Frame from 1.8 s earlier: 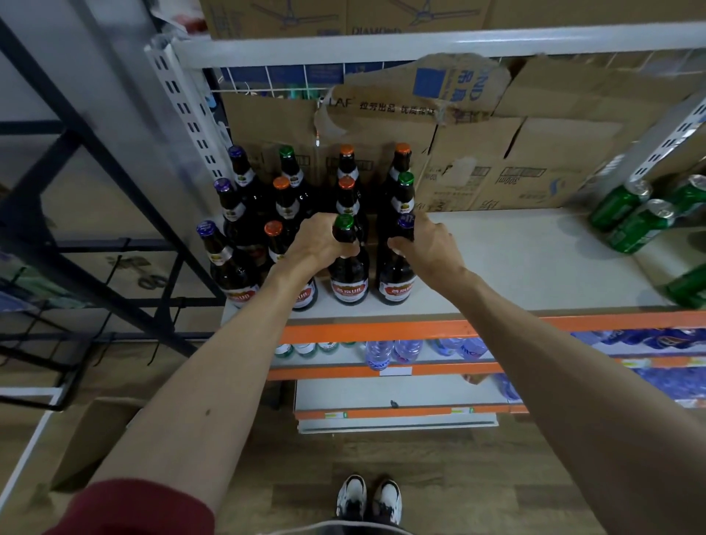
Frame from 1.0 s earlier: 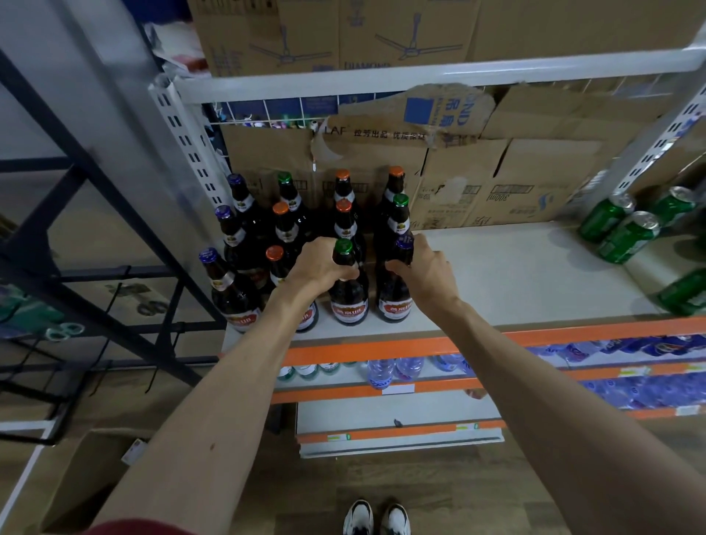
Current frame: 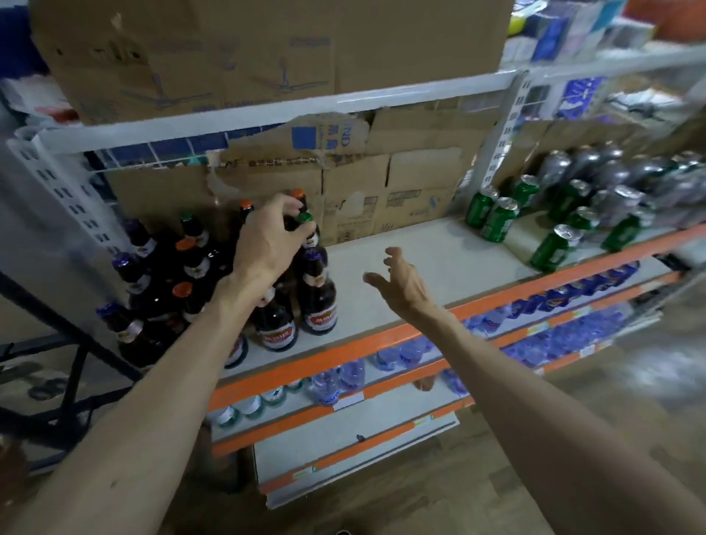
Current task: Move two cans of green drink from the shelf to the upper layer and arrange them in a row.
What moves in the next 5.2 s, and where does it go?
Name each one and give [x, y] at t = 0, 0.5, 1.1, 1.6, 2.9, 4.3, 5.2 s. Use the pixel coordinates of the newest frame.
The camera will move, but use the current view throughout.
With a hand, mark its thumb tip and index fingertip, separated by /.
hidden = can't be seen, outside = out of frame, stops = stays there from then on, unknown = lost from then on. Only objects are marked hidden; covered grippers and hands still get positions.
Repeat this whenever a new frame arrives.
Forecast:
green drink can: [555, 248] [555, 248] [555, 248] [555, 248] [579, 237] [399, 191] [351, 239]
green drink can: [625, 231] [625, 231] [625, 231] [625, 231] [631, 218] [428, 176] [379, 232]
left hand: [312, 222]/[299, 207] [575, 277]/[576, 270] [608, 205]/[597, 201] [626, 173]/[614, 174] [586, 237]/[575, 228] [413, 178]/[381, 171] [362, 233]/[337, 222]
right hand: [367, 276]/[390, 253] [700, 296]/outside [674, 224]/[687, 224] [682, 188]/[693, 186] [642, 213]/[650, 200] [434, 174]/[433, 153] [380, 232]/[377, 203]

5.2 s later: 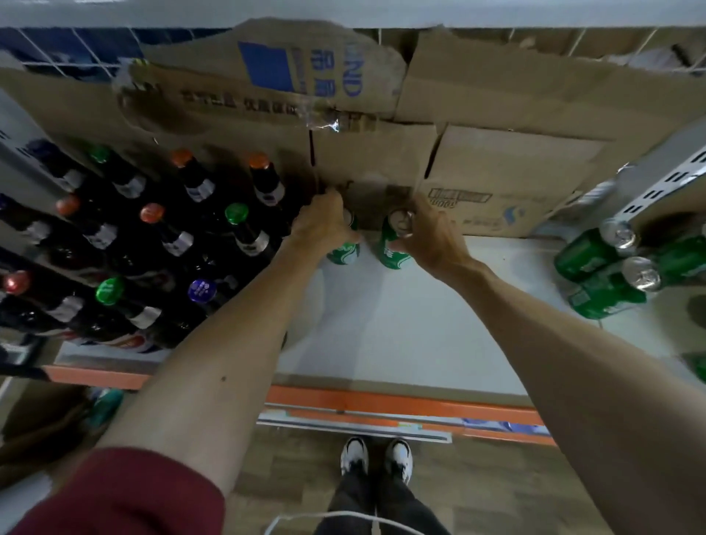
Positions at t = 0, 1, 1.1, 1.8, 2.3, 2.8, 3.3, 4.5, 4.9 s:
green drink can: [593, 252] [593, 252] [593, 252] [593, 252] [593, 252] [593, 252] [593, 252] [610, 246] [613, 246]
left hand: [362, 240]/[336, 209] [353, 224]/[336, 208] [353, 225]/[336, 208] [356, 225]/[337, 203] [381, 193]/[368, 188] [580, 278]/[573, 270] [615, 296]/[607, 266] [608, 259]/[604, 243] [637, 251]/[613, 227]
right hand: [389, 247]/[404, 199] [396, 231]/[405, 210] [397, 233]/[404, 210] [401, 234]/[402, 211] [441, 236]/[458, 199] [678, 333]/outside outside [629, 298]/[643, 268] [630, 296]/[646, 272]

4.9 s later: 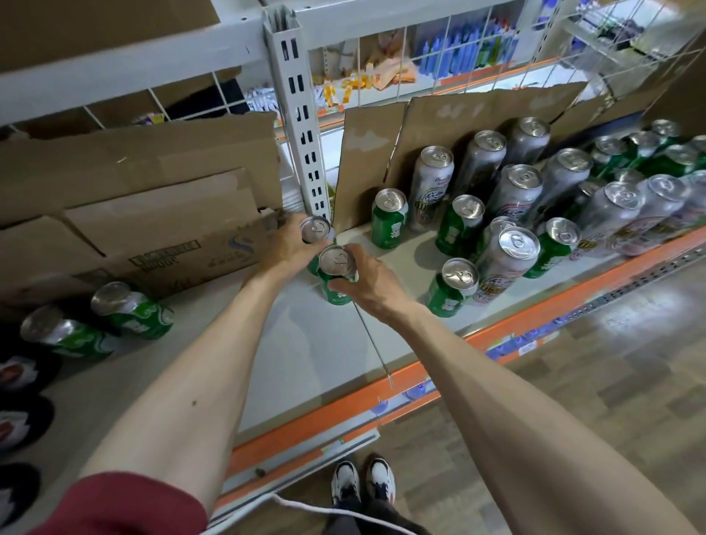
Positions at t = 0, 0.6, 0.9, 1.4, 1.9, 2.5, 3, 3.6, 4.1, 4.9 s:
green drink can: [317, 242] [209, 289] [7, 396] outside [36, 396] [54, 401] [53, 403] stops
green drink can: [336, 275] [287, 249] [122, 311] [59, 336] [124, 351] [143, 359] stops
left hand: [334, 239]/[315, 224] [213, 281]/[202, 257] [7, 390]/outside outside [34, 385]/[27, 360] [56, 397]/[45, 366] [51, 411]/[47, 358] [43, 405]/[43, 355] stops
right hand: [329, 282]/[341, 254] [278, 253]/[282, 222] [90, 334]/[107, 292] [3, 360]/[32, 316] [85, 367]/[107, 331] [113, 379]/[130, 343] [111, 379]/[114, 340] [114, 379]/[122, 341] [114, 379]/[117, 341] [117, 378]/[120, 335]

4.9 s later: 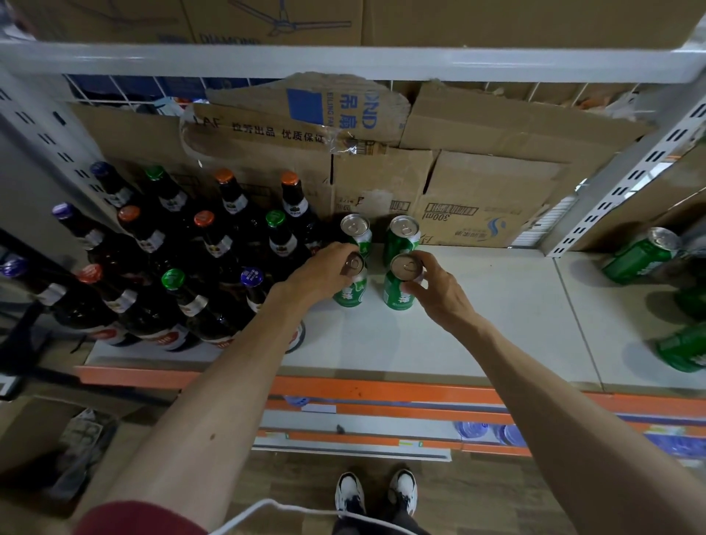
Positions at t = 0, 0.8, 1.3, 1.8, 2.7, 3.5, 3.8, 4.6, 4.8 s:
green drink can: [641, 255] [641, 255] [641, 255] [645, 256] [647, 247] [351, 332] [322, 329] [336, 331] [339, 330]
green drink can: [684, 347] [684, 347] [684, 347] [674, 331] [688, 302] [422, 309] [401, 324] [392, 330] [393, 330]
left hand: [349, 281]/[355, 248] outside outside/[705, 312] [664, 271]/[643, 234] [676, 257]/[655, 226] [375, 335]/[328, 295] [338, 336]/[310, 290] [346, 341]/[332, 298] [347, 341]/[337, 296]
right hand: [404, 286]/[412, 256] outside outside outside outside [437, 318]/[461, 296] [399, 340]/[427, 331] [388, 338]/[414, 304] [389, 338]/[412, 308]

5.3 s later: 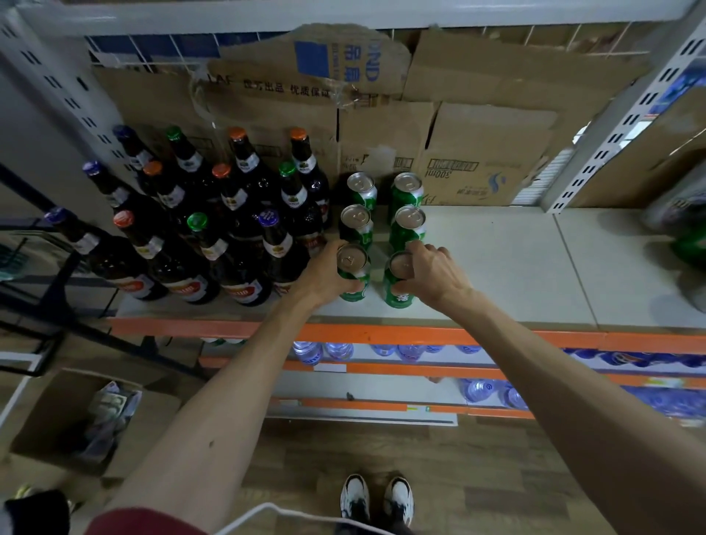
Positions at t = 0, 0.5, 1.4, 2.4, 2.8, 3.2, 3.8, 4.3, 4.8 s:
green drink can: [399, 280] [402, 279] [400, 276] [421, 275] stops
green drink can: outside outside outside outside outside outside outside outside [642, 147]
left hand: [362, 287]/[348, 247] [361, 277]/[356, 245] [363, 273]/[353, 249] outside outside outside outside outside [693, 137]/[649, 107]
right hand: [393, 289]/[412, 255] [402, 281]/[410, 260] [397, 281]/[410, 252] outside outside outside outside outside outside

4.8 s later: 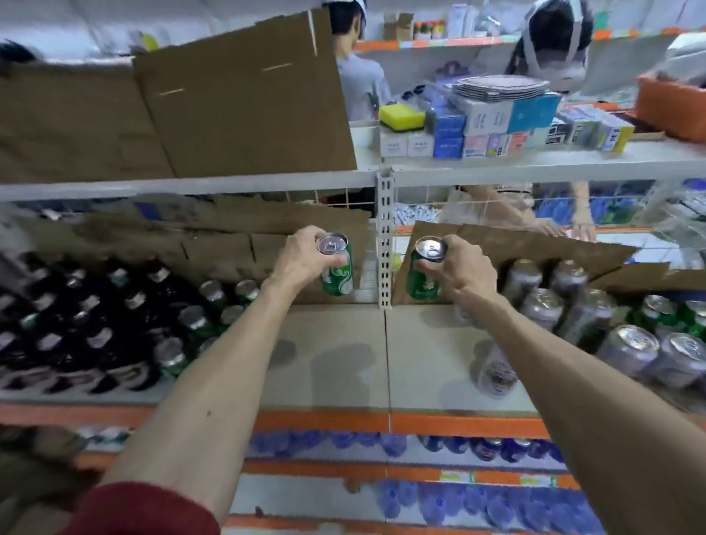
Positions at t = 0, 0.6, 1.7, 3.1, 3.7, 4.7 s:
green drink can: [336, 265] [272, 276] [281, 299] [283, 300] [283, 300] hidden
green drink can: [426, 268] [316, 278] [319, 302] [320, 301] [320, 301] hidden
left hand: [349, 259]/[331, 240] [282, 269]/[275, 264] [284, 299]/[283, 280] [288, 277]/[284, 271] [441, 316]/[444, 316] [647, 290]/[640, 284]
right hand: [414, 262]/[439, 256] [304, 271]/[323, 258] [312, 301]/[322, 284] [337, 289]/[355, 279] [535, 334]/[547, 338] outside

